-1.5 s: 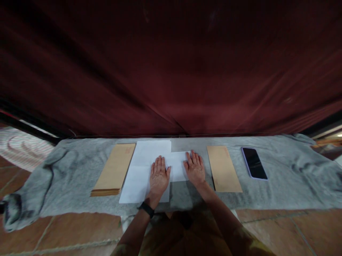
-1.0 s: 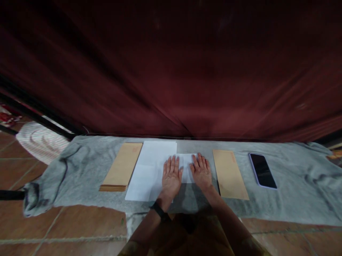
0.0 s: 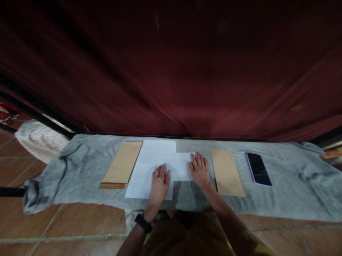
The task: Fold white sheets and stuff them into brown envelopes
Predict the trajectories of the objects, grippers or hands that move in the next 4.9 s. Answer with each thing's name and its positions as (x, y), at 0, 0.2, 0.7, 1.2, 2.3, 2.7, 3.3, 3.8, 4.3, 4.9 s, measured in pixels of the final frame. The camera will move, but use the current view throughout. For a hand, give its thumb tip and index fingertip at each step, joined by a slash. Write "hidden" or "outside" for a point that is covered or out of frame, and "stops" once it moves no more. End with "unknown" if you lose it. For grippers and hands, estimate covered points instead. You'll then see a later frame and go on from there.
folded white sheet: (180, 166) (180, 166) (180, 168) (178, 169) (188, 172) stops
left hand: (166, 174)/(164, 165) (166, 171)/(163, 165) (166, 171)/(164, 171) (170, 179)/(168, 176) (186, 187)/(182, 186) (180, 190)/(180, 194) (197, 173)/(198, 164) (204, 175)/(205, 166) (190, 208)/(195, 193) (187, 199)/(191, 190)
right hand: (191, 164)/(193, 155) (195, 166)/(197, 157) (201, 173)/(200, 170) (201, 166)/(201, 161) (193, 174)/(189, 165) (191, 180)/(190, 170) (193, 189)/(193, 178) (193, 203)/(193, 188) (200, 216)/(196, 200) (199, 192)/(198, 180)

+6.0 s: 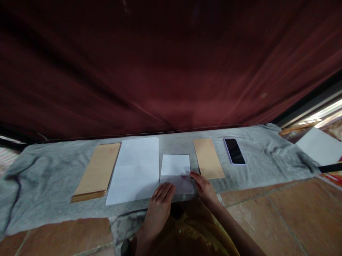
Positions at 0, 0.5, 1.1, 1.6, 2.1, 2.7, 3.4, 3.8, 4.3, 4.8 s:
folded white sheet: (176, 174) (177, 177) (177, 169) stops
left hand: (166, 199)/(176, 188) (169, 199)/(177, 188) (161, 177)/(161, 167) (163, 174)/(161, 166) (163, 174)/(163, 167) (171, 179)/(174, 171) (182, 190)/(182, 175) (179, 195)/(175, 178) (180, 192)/(178, 178) (184, 192)/(182, 179)
right hand: (198, 183)/(189, 175) (195, 183)/(187, 178) (192, 175)/(192, 172) (192, 172)/(193, 164) (189, 175)/(186, 166) (187, 176)/(186, 165) (175, 173)/(174, 164) (181, 173)/(180, 162) (183, 174)/(186, 163) (178, 172)/(177, 163)

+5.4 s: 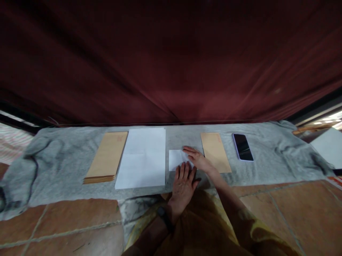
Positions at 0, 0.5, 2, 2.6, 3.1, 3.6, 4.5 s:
folded white sheet: (182, 159) (181, 159) (187, 155) stops
left hand: (197, 181)/(195, 167) (192, 183)/(190, 170) (184, 177)/(181, 162) (188, 184)/(185, 169) (191, 183)/(185, 169) (190, 184)/(184, 169) (183, 180)/(184, 168)
right hand: (189, 156)/(181, 152) (188, 156)/(181, 151) (195, 155)/(196, 156) (194, 162)/(194, 153) (181, 162)/(176, 155) (182, 154)/(179, 146) (190, 176)/(186, 166)

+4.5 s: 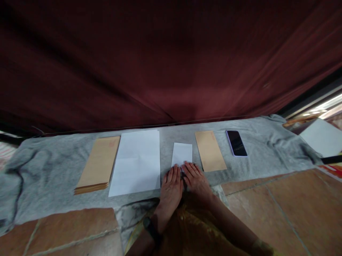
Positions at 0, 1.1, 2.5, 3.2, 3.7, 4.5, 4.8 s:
left hand: (180, 181)/(180, 169) (177, 167)/(176, 168) (173, 169)/(173, 165) (187, 189)/(184, 177) (186, 188)/(184, 176) (181, 166)/(176, 155) (179, 174)/(174, 163)
right hand: (186, 177)/(182, 167) (191, 181)/(187, 169) (185, 182)/(181, 170) (184, 167)/(180, 158) (181, 160)/(179, 151) (189, 185)/(183, 174) (192, 170)/(190, 161)

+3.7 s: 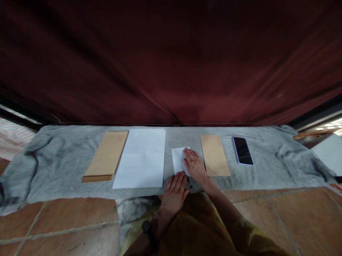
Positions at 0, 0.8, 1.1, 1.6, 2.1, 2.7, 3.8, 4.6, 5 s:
folded white sheet: (181, 161) (184, 161) (183, 161) (185, 156) (187, 157) (188, 163) (188, 166) stops
left hand: (187, 189)/(187, 178) (184, 166)/(180, 155) (182, 175)/(178, 163) (188, 171)/(186, 161) (178, 167)/(177, 161) (173, 165)/(174, 160) (107, 174)/(90, 170) (111, 170)/(87, 166) (103, 169)/(86, 169)
right hand: (185, 161)/(184, 152) (191, 187)/(186, 175) (195, 172)/(193, 163) (195, 168)/(193, 164) (198, 170)/(196, 167) (196, 168)/(196, 165) (186, 179)/(185, 168) stops

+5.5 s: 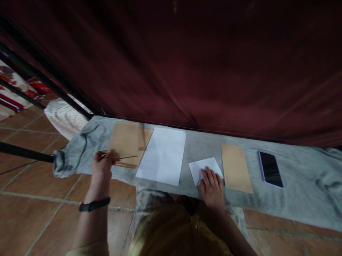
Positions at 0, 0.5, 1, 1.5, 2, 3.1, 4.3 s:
brown envelope: (124, 141) (162, 154) (171, 160) (173, 161) (172, 162) (172, 163) (174, 165)
left hand: (113, 150)/(113, 151) (173, 168)/(169, 166) (187, 175)/(183, 174) (192, 187)/(192, 177) (186, 186)/(196, 161) (187, 182)/(199, 158) (184, 183)/(190, 156)
right hand: (203, 182)/(202, 170) (203, 182)/(202, 171) (193, 170)/(190, 170) (195, 172)/(193, 172) (196, 173)/(195, 174) (194, 174)/(193, 175) (194, 173)/(193, 172)

